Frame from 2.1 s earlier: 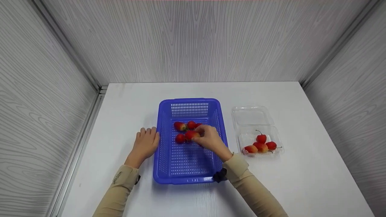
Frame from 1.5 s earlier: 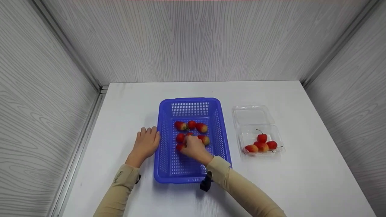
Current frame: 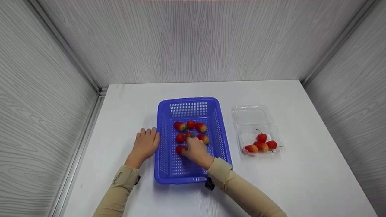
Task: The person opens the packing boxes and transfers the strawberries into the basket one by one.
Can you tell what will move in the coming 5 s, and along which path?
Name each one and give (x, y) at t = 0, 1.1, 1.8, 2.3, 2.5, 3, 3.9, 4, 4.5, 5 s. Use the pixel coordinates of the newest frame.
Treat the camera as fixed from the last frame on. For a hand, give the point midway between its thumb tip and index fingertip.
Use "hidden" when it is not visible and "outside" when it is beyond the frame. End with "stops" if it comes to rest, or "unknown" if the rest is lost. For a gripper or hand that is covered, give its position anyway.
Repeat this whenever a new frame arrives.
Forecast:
small round red fruit: (262, 138) (262, 138) (262, 138) (257, 139) (257, 137) (252, 129) (210, 140) (207, 141) (196, 148) (195, 149)
right hand: (182, 145) (249, 123) (258, 136) (252, 135) (251, 134) (247, 127) (206, 137) (203, 139) (193, 146) (193, 146)

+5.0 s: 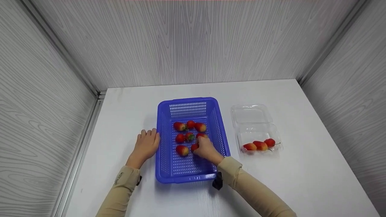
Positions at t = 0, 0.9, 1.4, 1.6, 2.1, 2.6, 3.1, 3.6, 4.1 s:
red and yellow strawberry: (250, 146) (250, 146) (250, 146) (250, 146) (250, 146) (250, 147) (249, 145) (248, 142) (249, 132)
right hand: (194, 145) (194, 143) (204, 134) (219, 124) (247, 130) (247, 141) (246, 142) (244, 140) (246, 130)

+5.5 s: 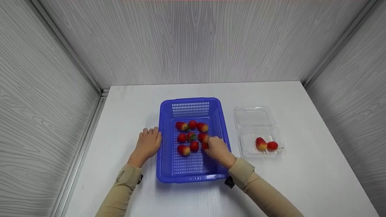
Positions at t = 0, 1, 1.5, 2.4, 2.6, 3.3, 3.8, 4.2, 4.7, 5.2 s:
red and yellow strawberry: (261, 144) (261, 144) (261, 144) (261, 143) (259, 143) (257, 139) (257, 139) (257, 138) (251, 129) (229, 124)
right hand: (205, 144) (203, 140) (223, 130) (259, 140) (258, 141) (255, 139) (256, 136) (255, 134) (249, 126) (226, 122)

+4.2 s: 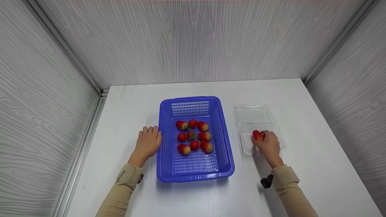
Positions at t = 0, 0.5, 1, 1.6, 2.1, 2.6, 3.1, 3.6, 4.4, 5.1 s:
red and yellow strawberry: (258, 136) (251, 127) (228, 122) (196, 139) (186, 157) (187, 163) stops
small round red fruit: (267, 136) (267, 136) (267, 136) (267, 136) (267, 136) (267, 136) (267, 136) (267, 136) (268, 129) (274, 133)
right hand: (256, 133) (249, 124) (225, 121) (194, 138) (184, 153) (185, 158) (183, 159) (190, 148) (264, 122) (263, 131)

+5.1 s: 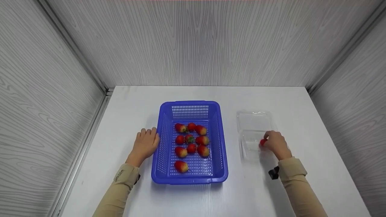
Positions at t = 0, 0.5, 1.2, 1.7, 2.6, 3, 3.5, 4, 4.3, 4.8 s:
small round red fruit: (264, 143) (257, 146) (256, 146) (257, 143) (240, 126) (214, 135) (193, 150) (194, 161) stops
right hand: (261, 138) (253, 142) (252, 143) (254, 139) (236, 124) (211, 132) (192, 149) (193, 158) (191, 158) (209, 137)

